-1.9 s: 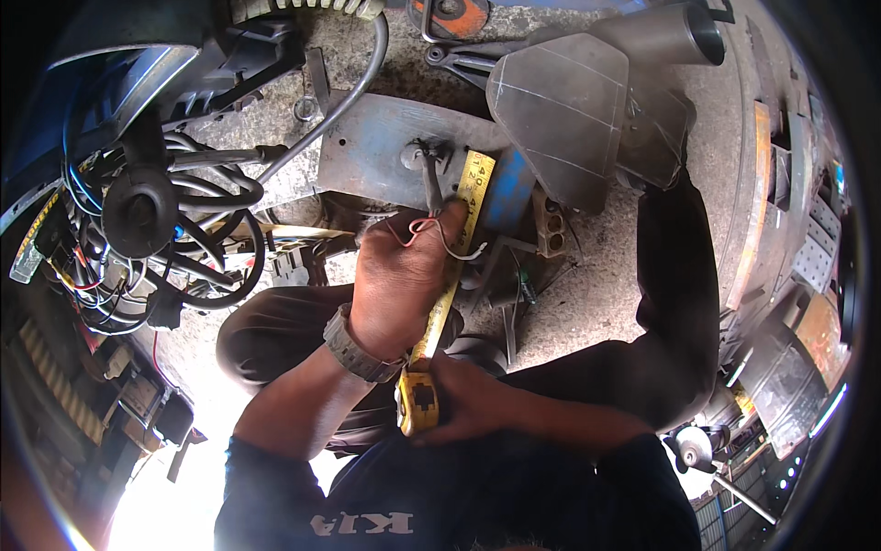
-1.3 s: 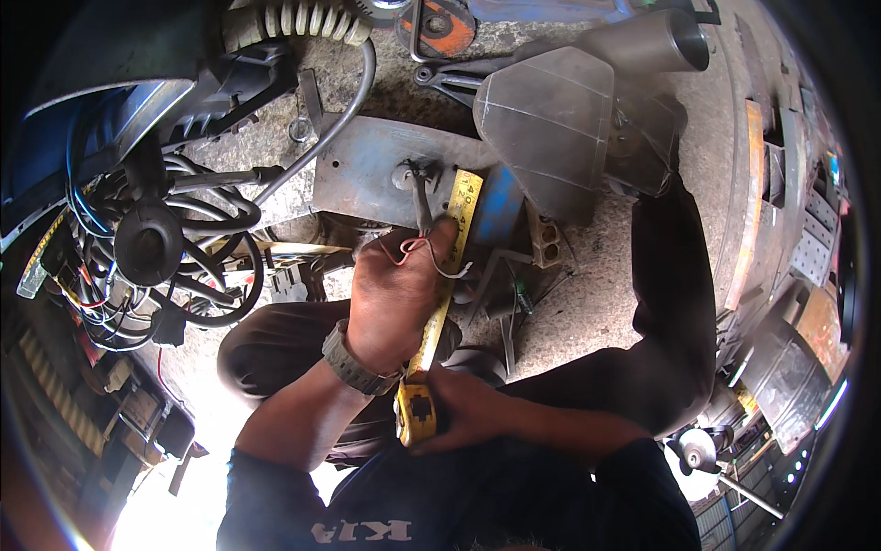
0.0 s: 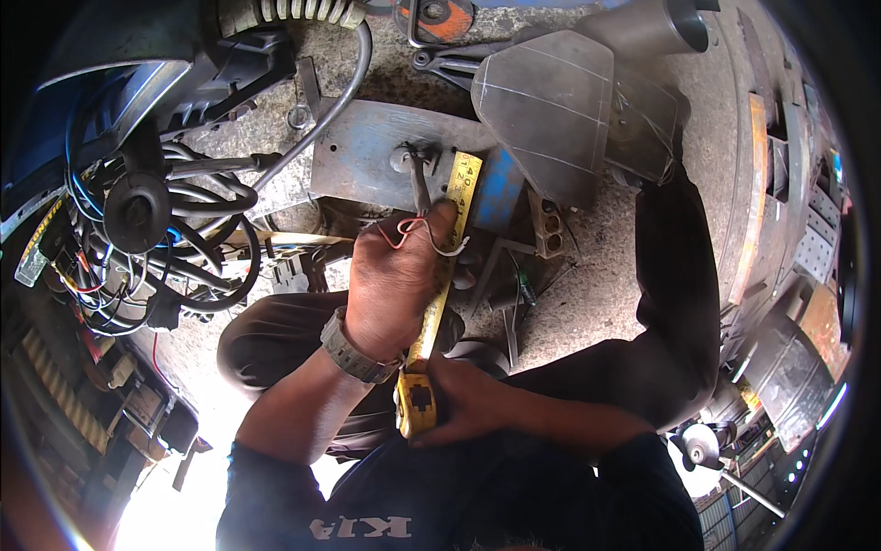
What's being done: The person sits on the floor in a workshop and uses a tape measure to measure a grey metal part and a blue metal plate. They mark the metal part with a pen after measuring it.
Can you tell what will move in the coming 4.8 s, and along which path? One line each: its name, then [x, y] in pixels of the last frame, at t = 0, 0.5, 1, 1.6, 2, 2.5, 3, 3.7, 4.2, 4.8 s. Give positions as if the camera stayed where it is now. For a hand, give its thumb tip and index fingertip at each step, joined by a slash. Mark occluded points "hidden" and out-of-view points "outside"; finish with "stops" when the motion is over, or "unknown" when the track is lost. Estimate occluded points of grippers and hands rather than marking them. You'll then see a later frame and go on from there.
yellow tape measure: [429, 333] [429, 333] [428, 336] [428, 334] [427, 335] [427, 335] [459, 327] [511, 336] [636, 299] [625, 315]
grey metal plate with scribed lines: [548, 114] [548, 114] [548, 114] [548, 114] [548, 114] [548, 114] [548, 114] [548, 114] [548, 114] [539, 92]
left hand: [446, 205]/[456, 220] [445, 202]/[458, 220] [447, 206]/[455, 214] [447, 206]/[456, 215] [446, 205]/[458, 219] [446, 203]/[458, 216] [487, 264]/[499, 269] [464, 342]/[511, 318] [536, 151]/[553, 138] [493, 117]/[511, 91]
right hand: [415, 444]/[410, 368] [416, 444]/[409, 370] [415, 445]/[408, 370] [416, 445]/[410, 369] [417, 444]/[409, 368] [416, 444]/[409, 368] [429, 366]/[422, 342] [498, 373]/[485, 368] [617, 314]/[606, 301] [615, 324]/[600, 317]

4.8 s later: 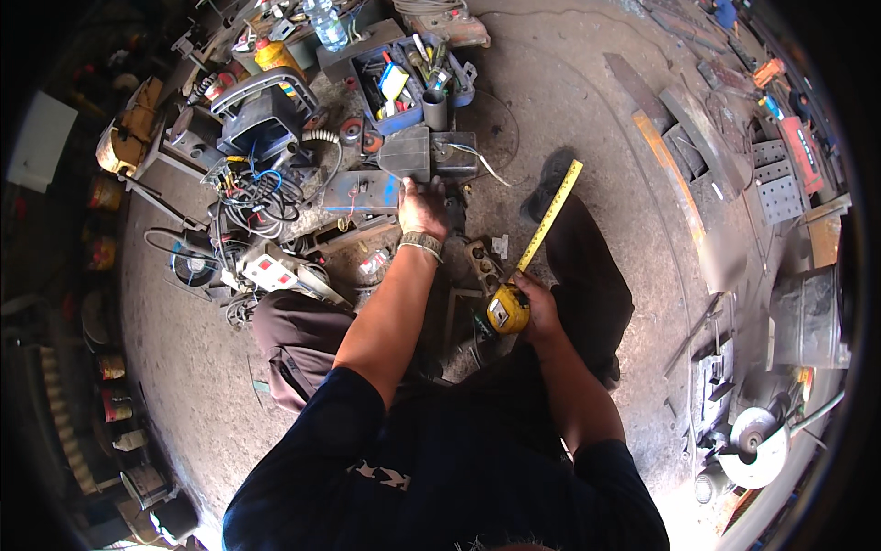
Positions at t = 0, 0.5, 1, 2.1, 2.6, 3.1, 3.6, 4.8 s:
yellow tape measure: [523, 264] [497, 251] [498, 264] [488, 194] [480, 200] [476, 204] stops
grey metal plate with scribed lines: [406, 154] [398, 161] [387, 174] [390, 199] stops
left hand: [401, 178]/[413, 169] [385, 177]/[396, 166] [365, 208]/[359, 198] [353, 209]/[363, 210] [359, 223]/[374, 219] [414, 218]/[414, 215] [415, 210]/[415, 206] [415, 211]/[413, 205]
right hand: [518, 273]/[505, 274] [489, 272]/[481, 269] [490, 284]/[483, 284] [512, 200]/[520, 201] [500, 198]/[512, 202] [496, 204]/[506, 206] [500, 207]/[512, 210] [503, 210]/[513, 212]

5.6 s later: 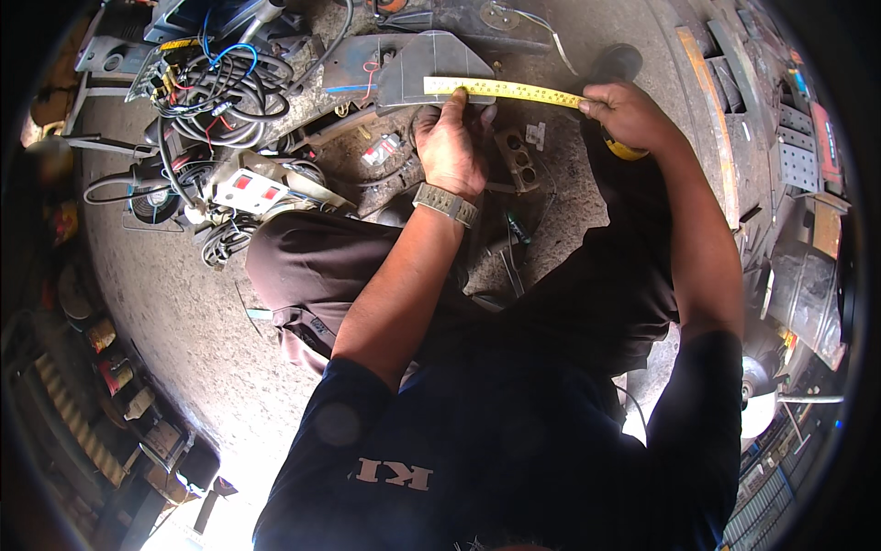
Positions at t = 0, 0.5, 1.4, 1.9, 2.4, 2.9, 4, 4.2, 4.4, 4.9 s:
yellow tape measure: [542, 94] [542, 94] [571, 79] [594, 131] [537, 91] [509, 107] [504, 87] [503, 81] [501, 88] [501, 91]
left hand: [461, 91]/[457, 86] [452, 95]/[452, 90] [582, 171]/[569, 147] [533, 224]/[516, 202] [481, 165]/[462, 159] [488, 176]/[477, 171] [454, 118]/[457, 121] [452, 112]/[452, 107] [442, 98]/[443, 89] [439, 103]/[435, 93]
right hand: [582, 105]/[592, 109] [583, 105]/[592, 109] [577, 105]/[574, 113] unknown

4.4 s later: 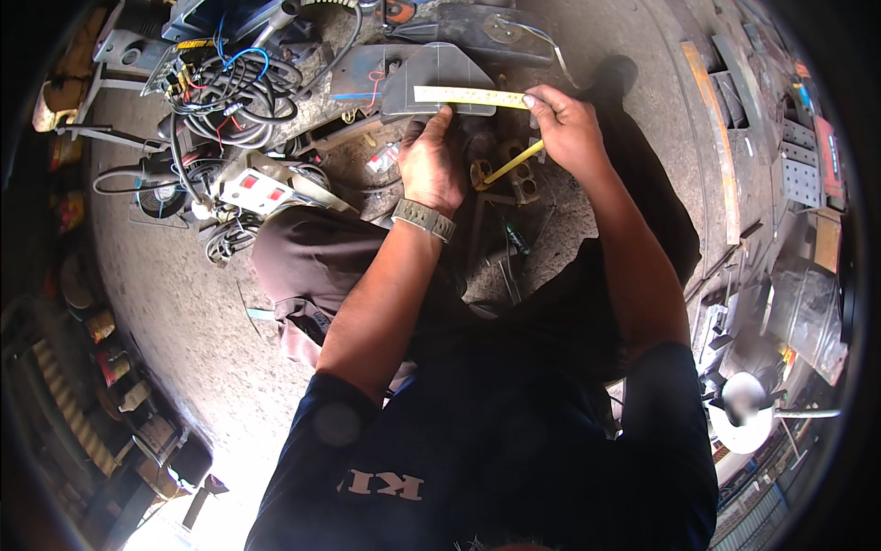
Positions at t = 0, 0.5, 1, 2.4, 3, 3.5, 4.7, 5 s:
left hand: [444, 108]/[445, 99] [442, 113]/[438, 103] [457, 114]/[452, 102] [448, 111]/[445, 102] [454, 106]/[444, 96] [442, 106]/[442, 99] [446, 112]/[445, 103] [422, 119]/[415, 115]

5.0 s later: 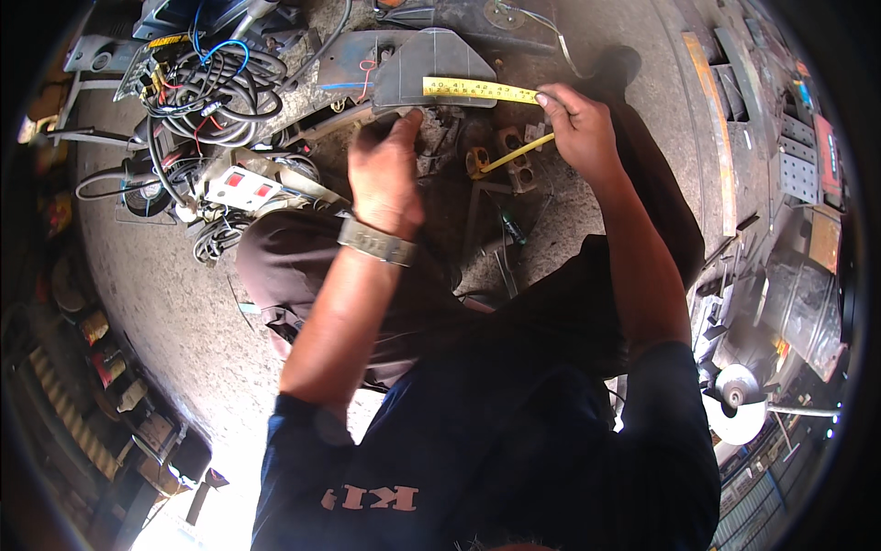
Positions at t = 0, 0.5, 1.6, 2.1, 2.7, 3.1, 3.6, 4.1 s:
yellow tape measure: [509, 94] [507, 91] [504, 95] [502, 94] [503, 92] [501, 91] [508, 90] [490, 77]
left hand: [416, 110]/[408, 105] [420, 71]/[418, 52] [430, 87]/[429, 75] [427, 90]/[424, 76] [423, 82]/[429, 71] [424, 80]/[428, 70] [417, 79]/[422, 67] [400, 76]/[402, 60]
right hand: [543, 98]/[541, 91] [541, 97]/[538, 90] [537, 103]/[533, 95] [535, 103]/[532, 95] [531, 103]/[530, 94] [533, 122]/[544, 96] [523, 219]/[528, 210] [500, 215]/[488, 201]

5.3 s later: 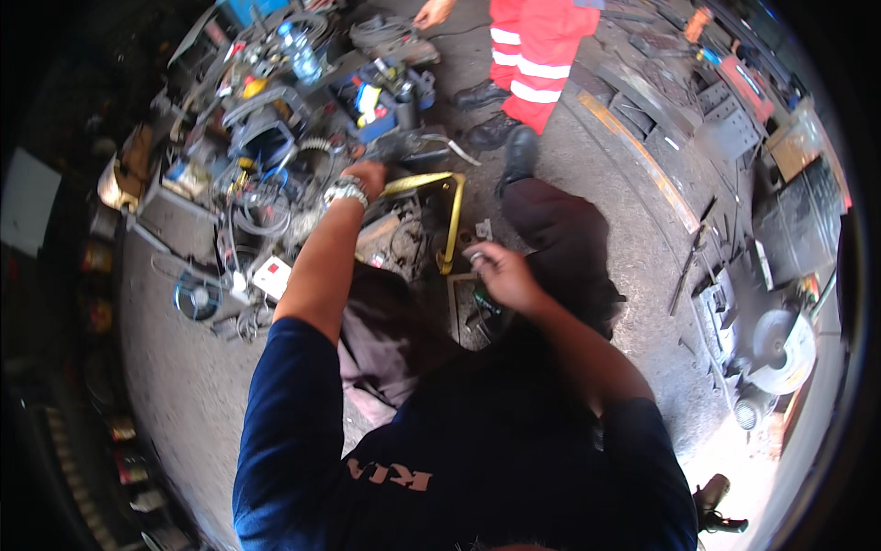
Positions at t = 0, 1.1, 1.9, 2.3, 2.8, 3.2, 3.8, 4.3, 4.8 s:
yellow tape measure: [435, 178] [423, 183] [431, 182] [431, 182] [430, 182] [429, 182] [423, 188] [444, 178] [411, 185]
small blue and yellow box: [366, 99] [366, 99] [366, 102] [334, 96] [288, 126] [271, 119] stops
left hand: [375, 179]/[376, 177] [390, 191]/[393, 183] [396, 187]/[401, 189] [398, 186]/[405, 188] [395, 182]/[401, 183] [395, 181]/[400, 182] [398, 175]/[405, 175] [392, 184]/[398, 176] [376, 191]/[372, 183]
right hand: [472, 261]/[465, 255] [434, 177]/[440, 169] [374, 96]/[381, 92] [354, 89]/[359, 97] [309, 118]/[314, 129] [286, 115]/[295, 123] [313, 114]/[314, 114] [477, 175]/[476, 177] [437, 196]/[438, 181]

